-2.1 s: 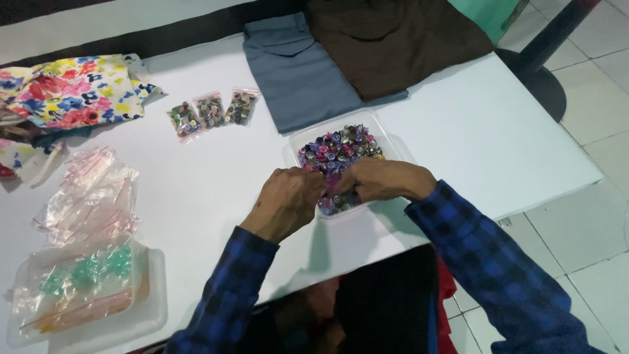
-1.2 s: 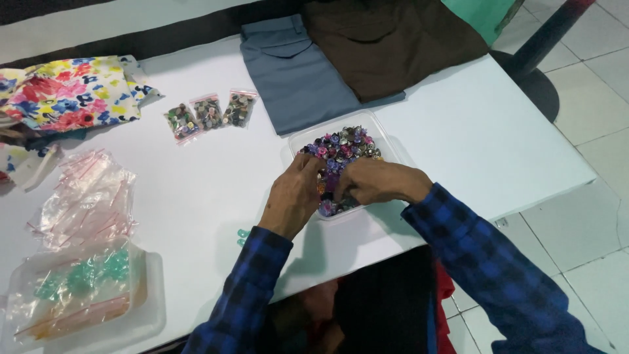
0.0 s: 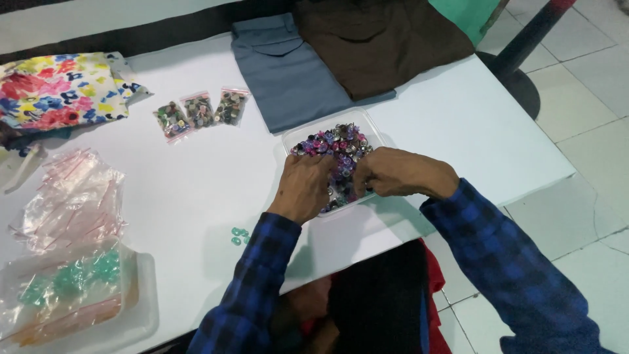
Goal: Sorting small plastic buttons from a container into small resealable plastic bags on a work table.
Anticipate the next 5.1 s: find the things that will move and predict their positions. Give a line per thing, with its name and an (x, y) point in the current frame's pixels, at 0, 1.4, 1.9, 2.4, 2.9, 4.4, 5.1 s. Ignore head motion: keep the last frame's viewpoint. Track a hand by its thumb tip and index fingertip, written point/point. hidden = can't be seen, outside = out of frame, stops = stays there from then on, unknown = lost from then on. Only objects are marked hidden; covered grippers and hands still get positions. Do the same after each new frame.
left hand: (322, 178)/(333, 171) (320, 174)/(334, 155) (319, 173)/(333, 150) (336, 197)/(334, 197) (333, 197)/(333, 194) (328, 176)/(332, 175) (332, 181)/(338, 176)
right hand: (367, 179)/(356, 192) (348, 179)/(341, 187) (363, 172)/(358, 172) (373, 174)/(372, 173) (351, 177)/(335, 154) (358, 174)/(342, 177) (374, 170)/(370, 168)

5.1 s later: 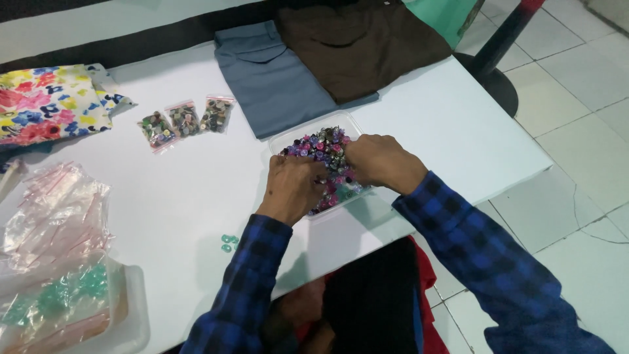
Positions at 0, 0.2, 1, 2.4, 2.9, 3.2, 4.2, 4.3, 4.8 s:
left hand: (319, 183)/(324, 179) (329, 191)/(331, 192) (315, 174)/(321, 172) (308, 181)/(312, 151) (303, 176)/(309, 136) (303, 178)/(312, 145) (305, 168)/(312, 154) (305, 171)/(312, 154) (313, 171)/(315, 159)
right hand: (359, 171)/(356, 169) (357, 179)/(350, 170) (335, 157)/(329, 135) (336, 180)/(343, 184) (323, 197)/(316, 186) (327, 155)/(320, 148) (332, 161)/(314, 152) (333, 160)/(318, 154) (326, 150)/(318, 139)

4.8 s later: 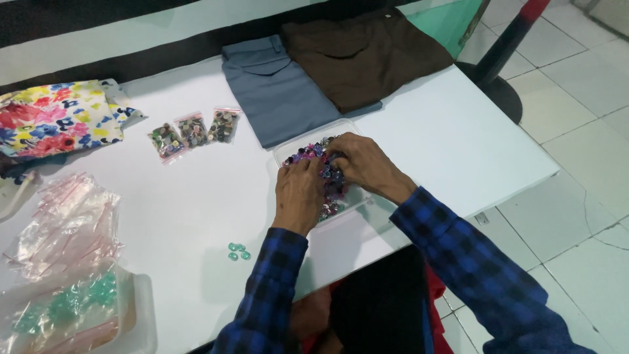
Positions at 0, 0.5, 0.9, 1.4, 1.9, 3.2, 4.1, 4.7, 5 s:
left hand: (320, 181)/(322, 169) (317, 182)/(324, 180) (312, 173)/(323, 166) (313, 170)/(323, 169) (313, 176)/(324, 168) (322, 171)/(322, 159) (313, 187)/(317, 185) (310, 187)/(314, 183) (318, 174)/(317, 164)
right hand: (333, 159)/(324, 149) (338, 166)/(331, 152) (340, 161)/(337, 153) (346, 176)/(344, 180) (342, 166)/(336, 162) (335, 164)/(327, 151) stops

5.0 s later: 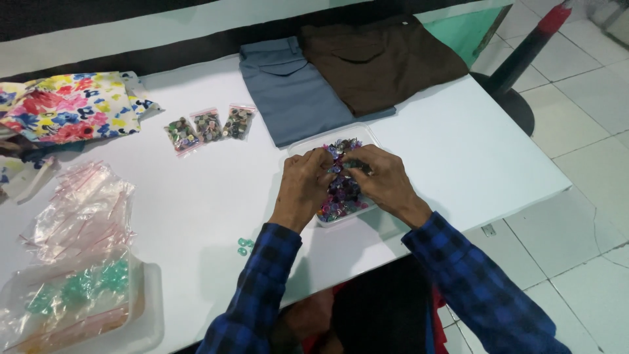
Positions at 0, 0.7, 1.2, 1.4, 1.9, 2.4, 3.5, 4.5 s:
teal plastic button: hidden (226, 217) (231, 253) (230, 254) (232, 255) hidden hidden hidden
teal plastic button: (348, 164) (276, 223) (246, 251) (244, 252) (243, 253) hidden hidden hidden
left hand: (331, 176)/(331, 166) (232, 220)/(222, 213) (234, 259)/(226, 249) (232, 260)/(225, 248) (238, 260)/(228, 246) (314, 229)/(314, 219) (333, 201)/(332, 202) (332, 189)/(337, 187)
right hand: (348, 168)/(342, 154) (275, 224)/(268, 219) (248, 254)/(244, 240) (245, 256)/(241, 238) (246, 259)/(237, 233) (381, 186)/(363, 191) (363, 198)/(359, 197) (363, 196)/(364, 194)

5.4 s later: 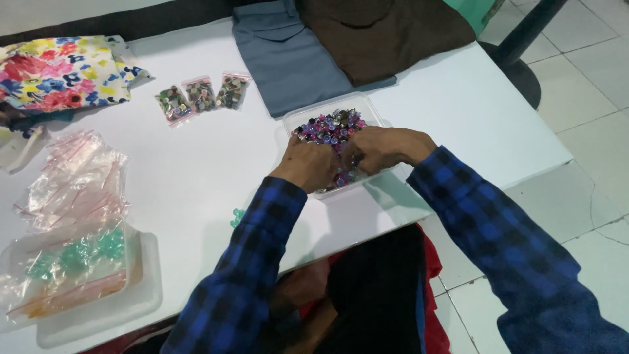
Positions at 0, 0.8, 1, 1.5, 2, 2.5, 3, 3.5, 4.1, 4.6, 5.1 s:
teal plastic button: hidden hidden hidden (332, 153) (330, 157) (319, 149) (218, 219) (227, 227) (229, 222) hidden hidden
teal plastic button: hidden hidden hidden (342, 153) (342, 155) (298, 181) (239, 216) (238, 225) (233, 221) hidden hidden
left hand: (331, 171)/(332, 175) (318, 157)/(326, 152) (322, 156)/(332, 149) (328, 158)/(338, 145) (332, 163)/(338, 148) (325, 153)/(329, 142) (226, 224)/(217, 214) (234, 234)/(226, 230) (234, 228)/(229, 214) (233, 232)/(224, 214) (167, 233)/(167, 215)
right hand: (359, 168)/(350, 173) (365, 178)/(358, 179) (349, 162)/(343, 164) (345, 161)/(334, 145) (346, 162)/(330, 144) (331, 151)/(318, 139) (247, 218)/(234, 214) (245, 227)/(237, 221) (234, 228)/(229, 205) (235, 231)/(228, 207) (217, 224)/(211, 215)

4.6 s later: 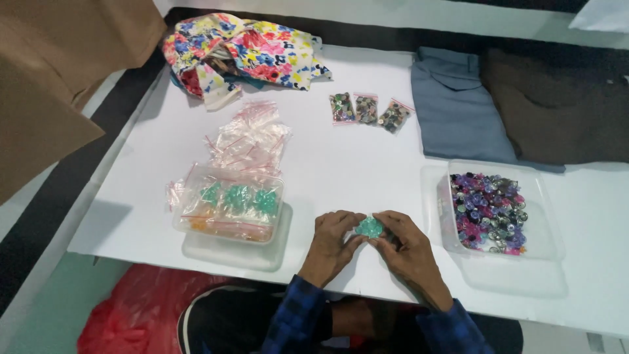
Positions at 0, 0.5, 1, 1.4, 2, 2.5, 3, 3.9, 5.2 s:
small clear resealable bag: hidden hidden hidden (254, 149) (266, 154) (327, 165) (369, 211) (372, 216) (379, 208)
left hand: (366, 238)/(365, 219) (315, 212)/(324, 198) (306, 201)/(301, 180) (294, 198)/(288, 179) (297, 193)/(285, 181) (319, 191)/(309, 178) (357, 223)/(360, 217) (384, 229)/(381, 217) (378, 222)/(377, 220)
right hand: (373, 239)/(375, 215) (370, 227)/(370, 217) (275, 164)/(260, 144) (271, 161)/(262, 154) (283, 150)/(280, 146) (353, 152)/(346, 146) (385, 207)/(383, 195) (393, 229)/(398, 210) (389, 227)/(383, 195)

